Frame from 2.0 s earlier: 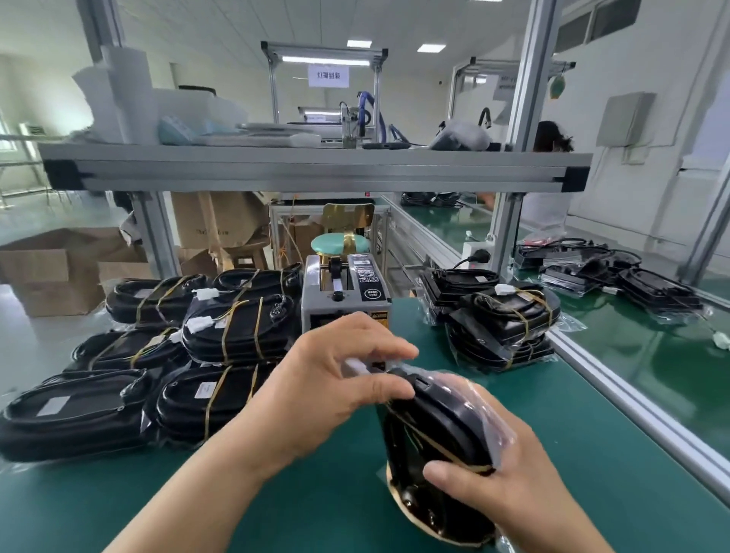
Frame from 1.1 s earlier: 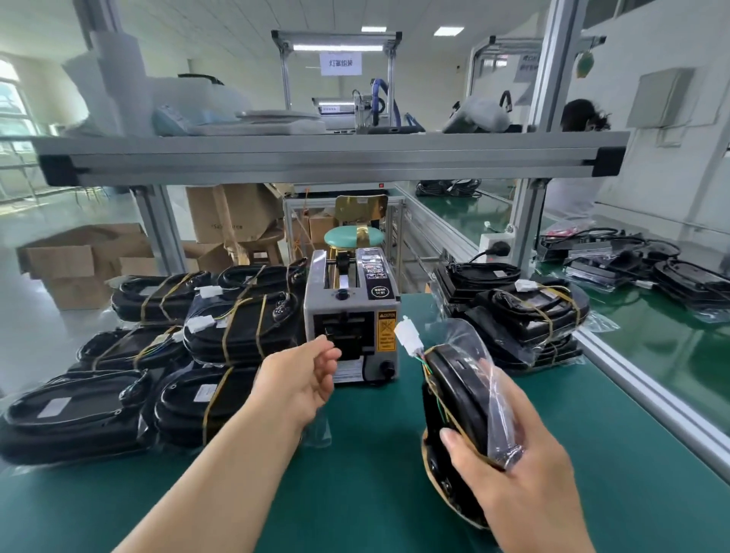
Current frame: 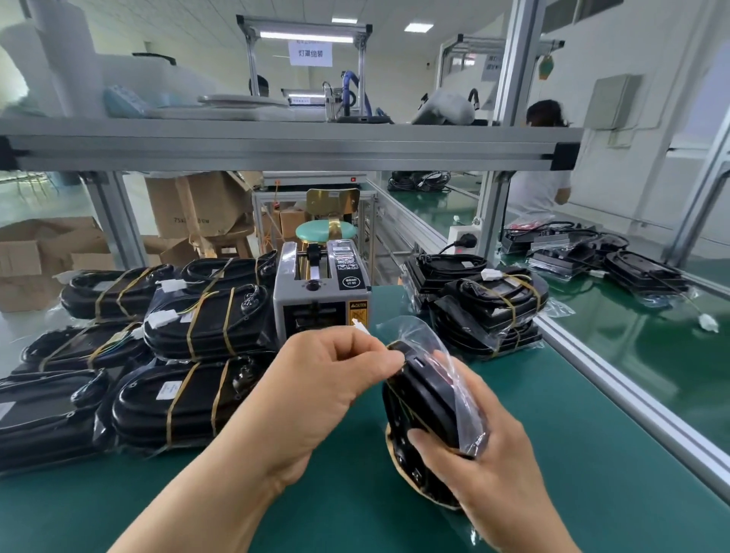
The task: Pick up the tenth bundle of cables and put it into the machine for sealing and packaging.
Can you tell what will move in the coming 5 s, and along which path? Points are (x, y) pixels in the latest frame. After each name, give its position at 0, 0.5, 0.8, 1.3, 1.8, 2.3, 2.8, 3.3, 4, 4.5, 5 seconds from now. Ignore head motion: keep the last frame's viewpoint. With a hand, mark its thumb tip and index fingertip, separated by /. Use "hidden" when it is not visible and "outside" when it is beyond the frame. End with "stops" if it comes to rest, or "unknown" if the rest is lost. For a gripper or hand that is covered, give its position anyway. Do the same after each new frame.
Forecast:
black oval unit with cable, rubber bands and plastic wrap: (433, 416) (431, 412) (432, 410) (431, 412) (432, 415) (423, 405) (408, 409) (360, 394) (374, 399) (386, 398) (392, 400)
left hand: (410, 355)/(395, 372) (425, 347)/(420, 365) (424, 350)/(418, 365) (423, 346)/(418, 363) (418, 355)/(412, 365) (402, 360)/(388, 338) (402, 358)/(367, 353) (370, 458)/(359, 391) (391, 491)/(363, 405) (336, 357)/(337, 357) (316, 319)/(318, 325)
right hand: (409, 450)/(426, 362) (407, 446)/(423, 360) (406, 444)/(421, 361) (409, 446)/(421, 363) (408, 443)/(421, 362) (398, 454)/(420, 366) (384, 435)/(423, 356) (395, 468)/(380, 396) (417, 375)/(416, 397) (383, 349)/(375, 331) (395, 337)/(406, 312)

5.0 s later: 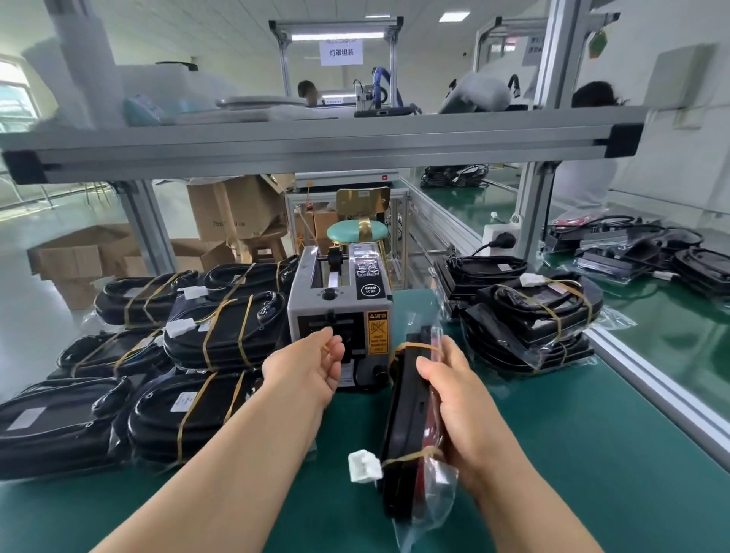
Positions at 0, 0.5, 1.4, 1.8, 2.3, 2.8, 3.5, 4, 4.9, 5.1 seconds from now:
black oval unit with cable, rubber bands and plastic wrap: (413, 424) (404, 427) (402, 430) (404, 429) (408, 431) (421, 444) (415, 448) (400, 453) stops
left hand: (333, 329)/(335, 336) (372, 350)/(355, 359) (410, 402)/(405, 404) (415, 400)/(402, 377) (433, 420)/(398, 392) (336, 353)/(340, 363) (335, 329)/(331, 330) (376, 340)/(375, 354) (376, 340)/(373, 351) (376, 343)/(370, 353)
right hand: (416, 354)/(431, 324) (413, 347)/(424, 323) (409, 349)/(413, 325) (410, 348)/(401, 330) (410, 355)/(391, 352) (417, 355)/(397, 364) (405, 356)/(385, 362) (392, 392)/(369, 358) (395, 384)/(366, 358) (393, 385)/(366, 358)

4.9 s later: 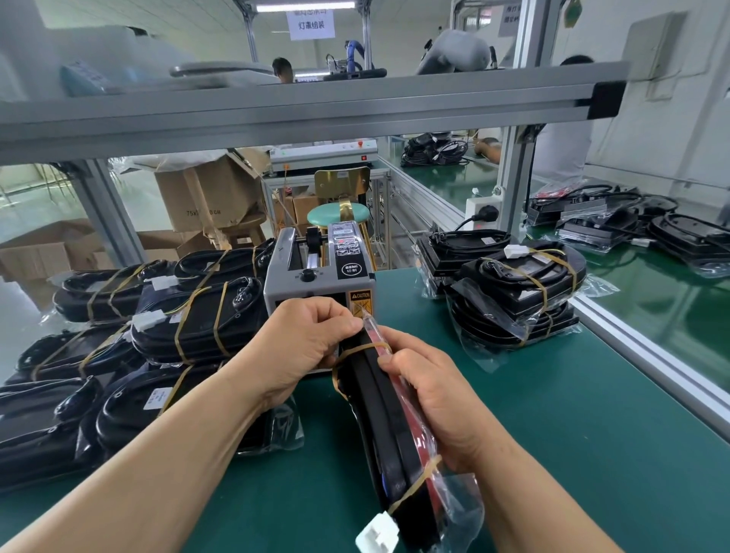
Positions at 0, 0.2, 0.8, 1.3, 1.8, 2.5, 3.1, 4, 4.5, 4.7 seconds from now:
black oval unit with cable, rubber bands and plastic wrap: (394, 433) (393, 434) (396, 436) (392, 463) (381, 428) (418, 445) (420, 437) (397, 478) (374, 481) (367, 477)
left hand: (360, 320)/(357, 331) (359, 323)/(353, 334) (367, 319)/(368, 330) (366, 353)/(342, 322) (372, 337)/(355, 309) (371, 370)/(371, 324) (306, 325)/(313, 334) (407, 429)/(391, 432) (377, 428)/(371, 430) (375, 428)/(361, 442)
right hand: (381, 364)/(350, 339) (378, 365)/(350, 339) (381, 367)/(350, 338) (327, 455)/(327, 363) (345, 458)/(379, 341) (516, 334)/(485, 356) (428, 411)/(460, 331) (480, 416)/(424, 366) (451, 423)/(388, 376) (443, 426)/(381, 385)

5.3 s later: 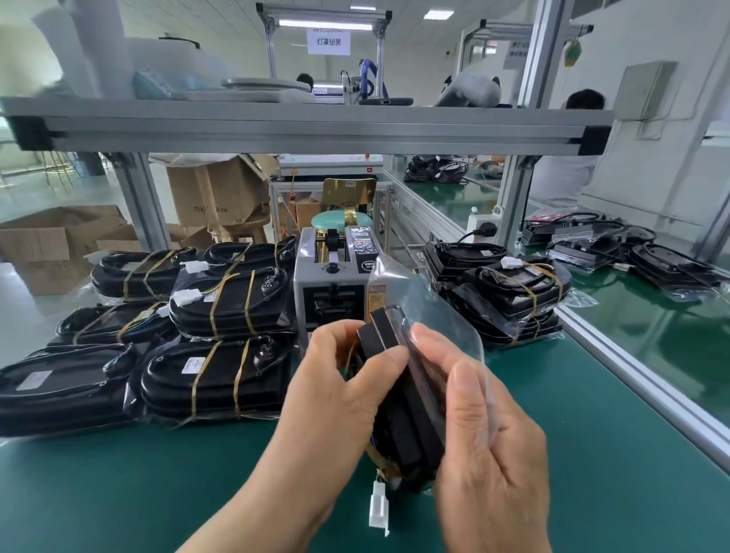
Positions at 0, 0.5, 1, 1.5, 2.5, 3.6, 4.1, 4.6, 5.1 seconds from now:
left hand: (404, 354)/(381, 323) (422, 407)/(406, 320) (416, 463)/(423, 377) (421, 467)/(423, 384) (326, 312)/(331, 318) (419, 387)/(412, 397) (415, 386)/(410, 396) (424, 383)/(409, 396) (426, 374)/(401, 374)
right hand: (467, 369)/(418, 336) (430, 415)/(430, 358) (431, 407)/(424, 372) (444, 398)/(444, 389) (433, 391)/(445, 401) (424, 388)/(433, 409) (421, 384)/(429, 408) (421, 384)/(430, 409) (419, 383)/(424, 410)

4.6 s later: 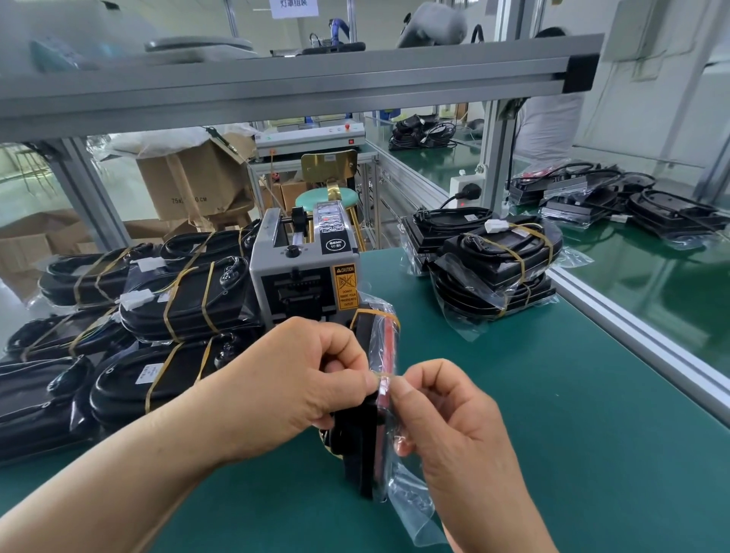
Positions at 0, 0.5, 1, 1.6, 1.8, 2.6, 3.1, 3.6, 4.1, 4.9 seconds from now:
black oval unit with cable, rubber bands and plastic wrap: (368, 402) (361, 404) (360, 398) (366, 381) (366, 380) (358, 380) (355, 390) (361, 387) (367, 392) (356, 397)
left hand: (386, 377)/(368, 395) (385, 368)/(361, 368) (366, 443)/(356, 372) (329, 305)/(351, 283) (345, 313)/(359, 305) (332, 325)/(326, 317) (322, 309)/(322, 311) (291, 299)/(298, 308) (300, 288)/(301, 293) (338, 306)/(331, 313)
right hand: (383, 378)/(392, 409) (380, 379)/(384, 411) (404, 298)/(411, 329) (329, 347)/(358, 314) (335, 334)/(363, 316) (326, 338)/(351, 321) (320, 342)/(347, 308) (355, 311)/(377, 328) (359, 311)/(376, 327) (354, 307)/(369, 333)

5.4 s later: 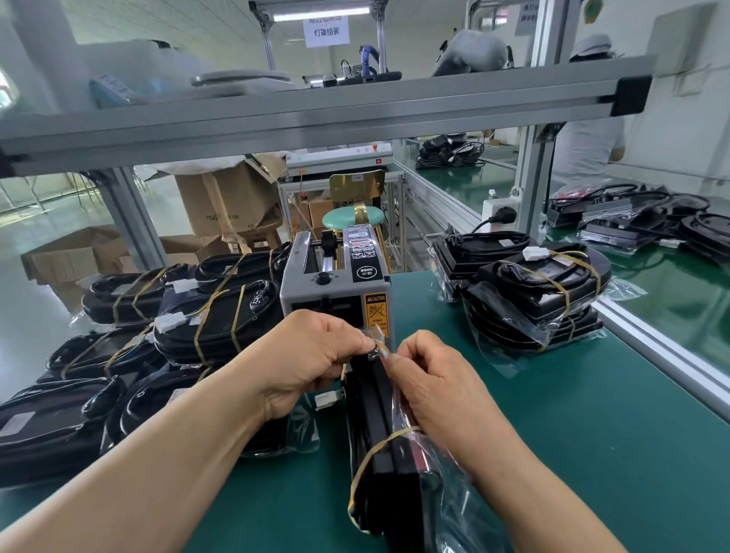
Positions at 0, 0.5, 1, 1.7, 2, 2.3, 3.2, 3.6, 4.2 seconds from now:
black oval unit with cable, rubber bands and plastic wrap: (386, 442) (385, 443) (388, 446) (391, 464) (405, 499) (259, 491) (68, 332) (82, 337) (82, 332)
left hand: (373, 346)/(372, 359) (373, 350)/(365, 361) (380, 340)/(369, 340) (374, 348)/(360, 342) (347, 396)/(338, 357) (133, 494)/(199, 408) (26, 326)/(4, 319) (30, 335)/(17, 327) (71, 300)/(37, 284)
right hand: (387, 346)/(400, 372) (383, 344)/(398, 371) (388, 351)/(398, 372) (366, 457)/(380, 392) (395, 536)/(420, 468) (365, 430)/(353, 381) (101, 353)/(124, 315) (100, 376)/(122, 313) (101, 360)/(128, 312)

